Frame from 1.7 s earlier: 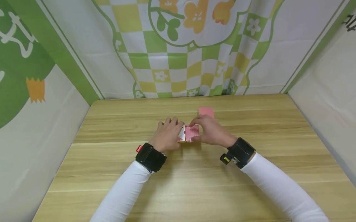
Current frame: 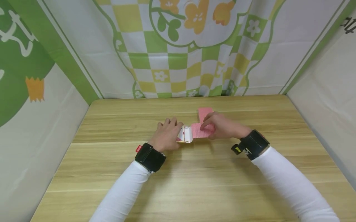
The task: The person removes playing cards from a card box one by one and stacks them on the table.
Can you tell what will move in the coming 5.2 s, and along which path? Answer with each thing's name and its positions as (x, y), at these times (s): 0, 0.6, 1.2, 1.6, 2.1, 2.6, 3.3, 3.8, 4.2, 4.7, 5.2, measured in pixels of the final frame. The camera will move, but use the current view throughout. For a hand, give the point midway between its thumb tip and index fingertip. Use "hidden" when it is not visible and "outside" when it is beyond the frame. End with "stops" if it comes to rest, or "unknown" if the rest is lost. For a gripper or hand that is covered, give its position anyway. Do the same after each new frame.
pink-backed playing card: (201, 130) (204, 112) (204, 112) (203, 112) (202, 112) (202, 112) (202, 113) (202, 113) (202, 112) (204, 113) (206, 113)
right hand: (200, 133) (199, 117) (200, 117) (199, 117) (198, 117) (199, 118) (198, 118) (198, 119) (199, 119) (199, 113) (186, 129)

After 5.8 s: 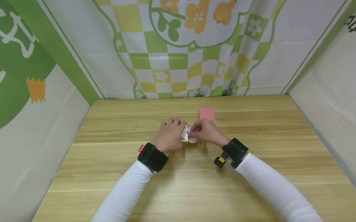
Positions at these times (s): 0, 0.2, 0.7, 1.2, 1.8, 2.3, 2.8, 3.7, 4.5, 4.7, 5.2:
pink-backed playing card: hidden hidden (192, 132) (193, 133) (192, 134) (193, 135) (201, 132) (206, 113) (204, 113) stops
right hand: (185, 135) (185, 135) (190, 134) (194, 132) (187, 138) (190, 138) (200, 135) (201, 116) (199, 117) stops

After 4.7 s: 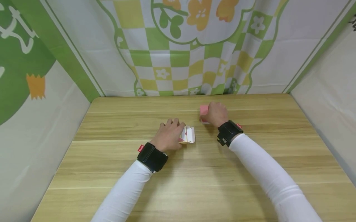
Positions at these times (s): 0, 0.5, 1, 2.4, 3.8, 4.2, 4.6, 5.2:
right hand: (200, 116) (200, 116) (200, 117) (200, 117) (186, 133) (187, 133) (187, 134) (189, 134)

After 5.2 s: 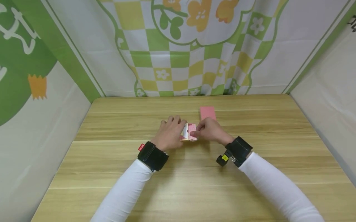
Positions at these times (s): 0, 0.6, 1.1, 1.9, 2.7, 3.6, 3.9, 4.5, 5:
pink-backed playing card: (192, 131) (193, 132) (192, 133) (199, 133) (208, 111) (205, 111) stops
right hand: (189, 134) (193, 130) (187, 135) (197, 136) (205, 115) (201, 116) stops

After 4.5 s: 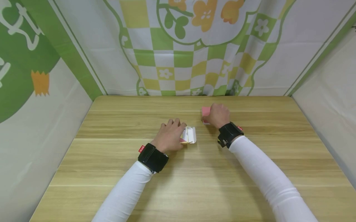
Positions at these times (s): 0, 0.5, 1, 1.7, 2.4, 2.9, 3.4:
white playing card box: (185, 135) (185, 135) (185, 135) (185, 135) (184, 123) (177, 110) (178, 110)

